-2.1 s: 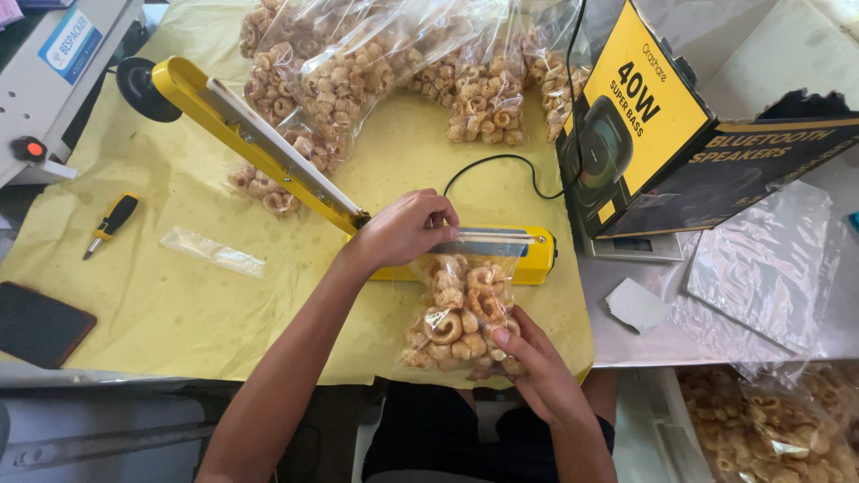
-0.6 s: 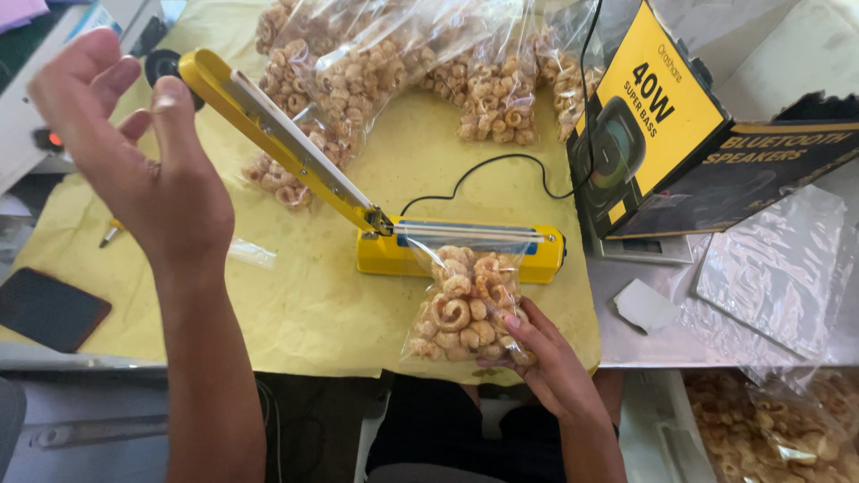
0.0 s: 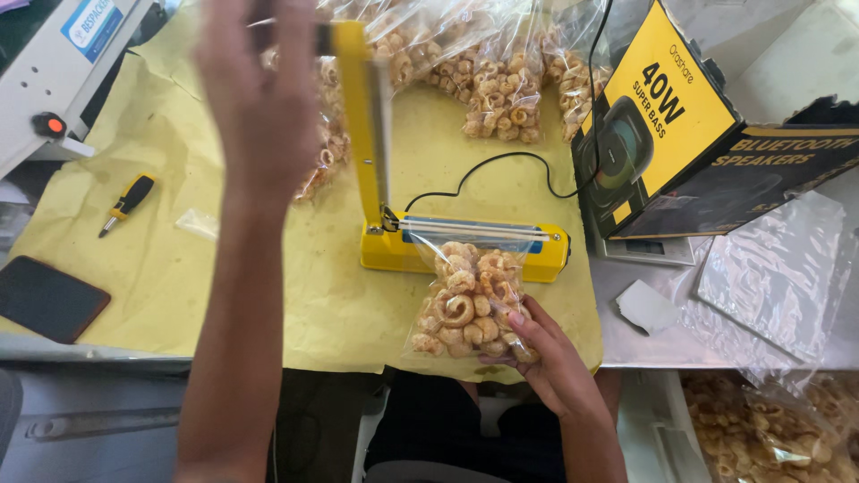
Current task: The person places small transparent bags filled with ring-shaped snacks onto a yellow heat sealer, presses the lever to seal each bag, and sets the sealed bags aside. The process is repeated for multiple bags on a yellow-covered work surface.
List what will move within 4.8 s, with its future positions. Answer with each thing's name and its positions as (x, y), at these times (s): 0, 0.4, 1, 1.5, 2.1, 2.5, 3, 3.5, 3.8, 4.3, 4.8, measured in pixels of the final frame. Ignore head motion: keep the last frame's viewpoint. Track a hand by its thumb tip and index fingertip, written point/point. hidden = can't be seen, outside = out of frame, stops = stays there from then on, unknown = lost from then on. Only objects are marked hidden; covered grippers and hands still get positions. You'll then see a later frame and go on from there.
yellow heat sealer lever: (360, 114) (458, 179) (471, 222) (472, 222) (471, 222) (471, 223) (472, 223) (472, 222) (472, 222) (475, 185) (288, 128)
left hand: outside (598, 118)/(587, 117) (596, 217)/(591, 224) (598, 221)/(594, 228) (598, 221)/(591, 229) (598, 222)/(591, 230) (597, 222)/(592, 230) (598, 222)/(592, 228) (598, 223)/(594, 229) (583, 126)/(608, 133) (173, 19)/outside

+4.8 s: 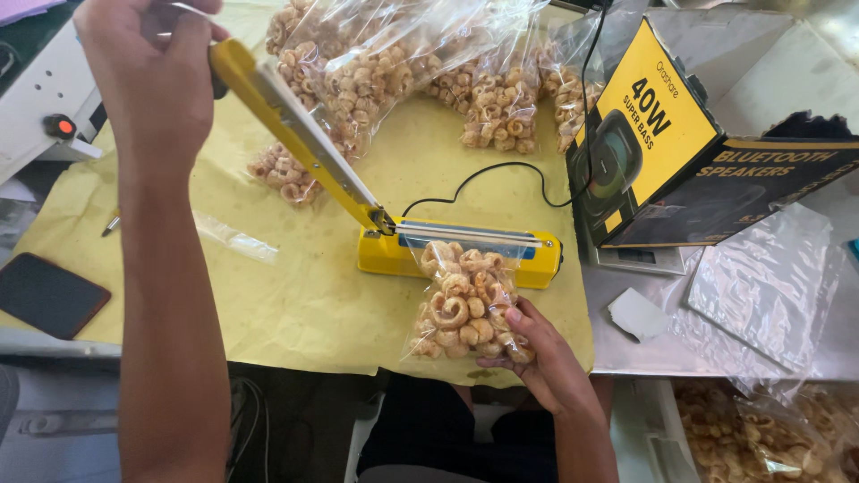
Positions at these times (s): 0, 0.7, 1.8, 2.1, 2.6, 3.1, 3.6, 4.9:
left hand: (189, 29)/(207, 0) (522, 239)/(519, 223) (438, 222)/(451, 230) (416, 232)/(415, 237) (418, 229)/(414, 233) (455, 239)/(458, 245) (488, 241)/(491, 244) (478, 244)/(502, 239)

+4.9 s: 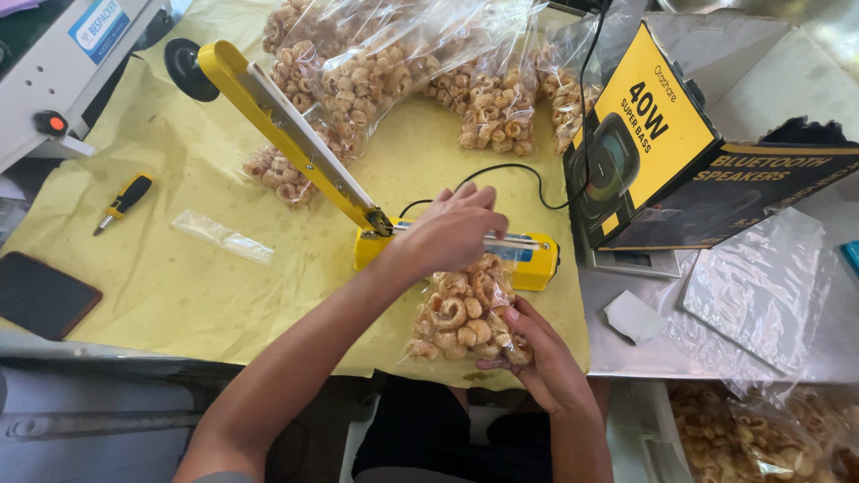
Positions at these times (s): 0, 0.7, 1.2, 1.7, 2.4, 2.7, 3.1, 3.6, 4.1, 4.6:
clear bag of ring snacks: (463, 307) (462, 309) (462, 308) (462, 305) (463, 305) (461, 304) (463, 303) (469, 314) (531, 329) (565, 337)
left hand: (474, 243)/(498, 239) (500, 247)/(524, 243) (478, 221)/(484, 224) (438, 213)/(462, 206) (410, 215)/(415, 218) (407, 223)/(412, 222) (407, 225)/(410, 224) (423, 227)/(418, 225) (474, 269)/(474, 258) (555, 352)/(545, 322)
right hand: (513, 313)/(492, 292) (512, 311)/(491, 292) (512, 311)/(492, 292) (512, 309)/(489, 292) (513, 312)/(490, 292) (514, 312)/(491, 292) (512, 313)/(490, 293) (514, 326)/(489, 299) (552, 372)/(553, 329) (567, 376)/(581, 337)

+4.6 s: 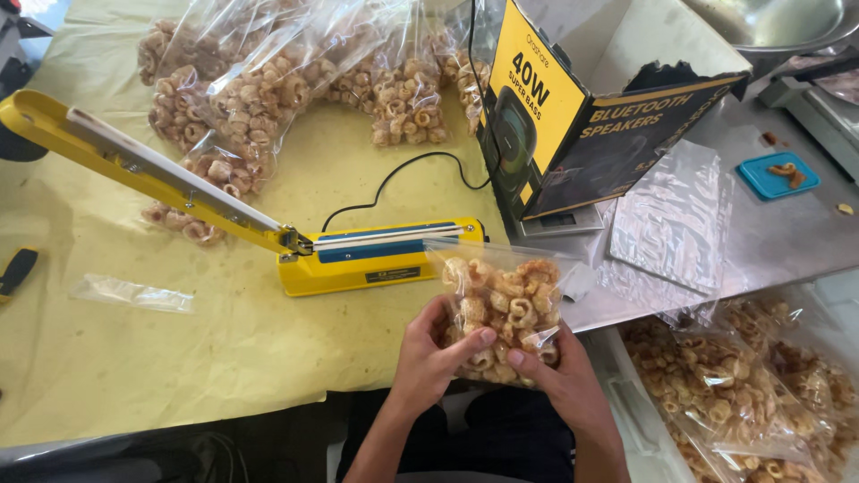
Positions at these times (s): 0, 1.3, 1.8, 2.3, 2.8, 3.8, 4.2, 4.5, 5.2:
clear bag of ring snacks: (262, 101) (262, 101) (262, 101) (267, 55) (426, 211) (421, 289) (425, 289) (429, 292) (422, 302)
left hand: (489, 332)/(479, 304) (360, 310)/(361, 305) (371, 310)/(370, 309) (368, 295)/(366, 292) (382, 272)/(371, 259) (374, 258)/(381, 256) (382, 265)/(388, 259) (377, 263)/(390, 262) (346, 263)/(356, 259)
right hand: (512, 351)/(522, 310) (608, 253)/(603, 251) (332, 57)/(350, 87) outside/(311, 5) (426, 60)/(426, 76) (479, 247)/(477, 251) (475, 258)/(476, 257) (487, 257)/(483, 255) (497, 255)/(489, 265)

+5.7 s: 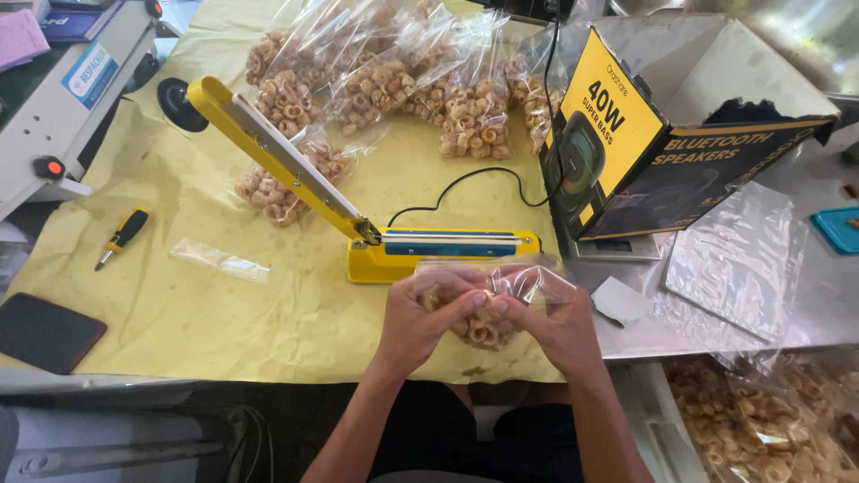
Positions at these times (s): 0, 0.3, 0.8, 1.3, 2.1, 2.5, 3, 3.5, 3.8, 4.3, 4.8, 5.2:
clear bag of ring snacks: (483, 309) (486, 301) (476, 285) (470, 296) (465, 298) (465, 307) (462, 300) (464, 299) (463, 299) (449, 297) (459, 301) (451, 300)
left hand: (477, 297)/(477, 293) (482, 285)/(482, 269) (427, 258)/(439, 257) (420, 264)/(417, 247) (436, 264)/(436, 247) (450, 283)/(444, 258) (431, 274)/(431, 256) (436, 277)/(435, 256) (423, 266)/(418, 241) (393, 268)/(394, 252) (411, 278)/(408, 255) (405, 284)/(395, 248)
right hand: (497, 300)/(500, 287) (498, 287)/(500, 283) (540, 261)/(535, 267) (541, 260)/(568, 240) (510, 265)/(519, 235) (471, 294)/(473, 277) (466, 301)/(475, 294) (473, 289)/(472, 277) (513, 274)/(514, 262) (511, 276)/(513, 264) (522, 282)/(522, 269) (508, 284)/(512, 259)

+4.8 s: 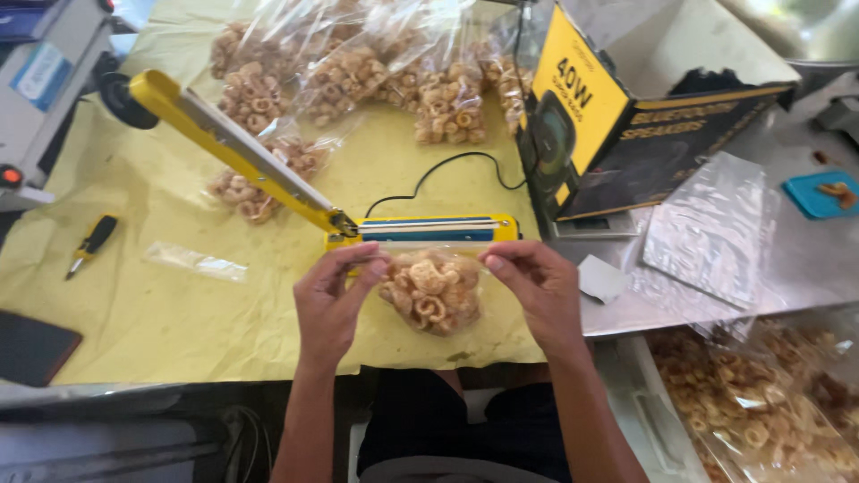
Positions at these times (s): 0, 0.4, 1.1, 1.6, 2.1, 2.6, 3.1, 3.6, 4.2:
clear bag of ring snacks: (431, 287) (420, 286) (419, 291) (413, 290) (416, 287) (416, 294) (429, 288) (428, 296) (426, 288)
left hand: (380, 267)/(375, 245) (373, 273)/(360, 237) (373, 276)/(360, 272) (372, 274)/(370, 262) (362, 270)/(355, 263) (375, 280)/(358, 271) (427, 264)/(416, 260) (435, 234)/(427, 229) (415, 209)/(415, 208)
right hand: (491, 263)/(490, 251) (476, 266)/(479, 241) (464, 278)/(472, 258) (411, 288)/(419, 254) (462, 262)/(472, 251) (469, 265)/(476, 261) (476, 284)/(479, 235) (449, 356)/(456, 292) (454, 316)/(449, 295)

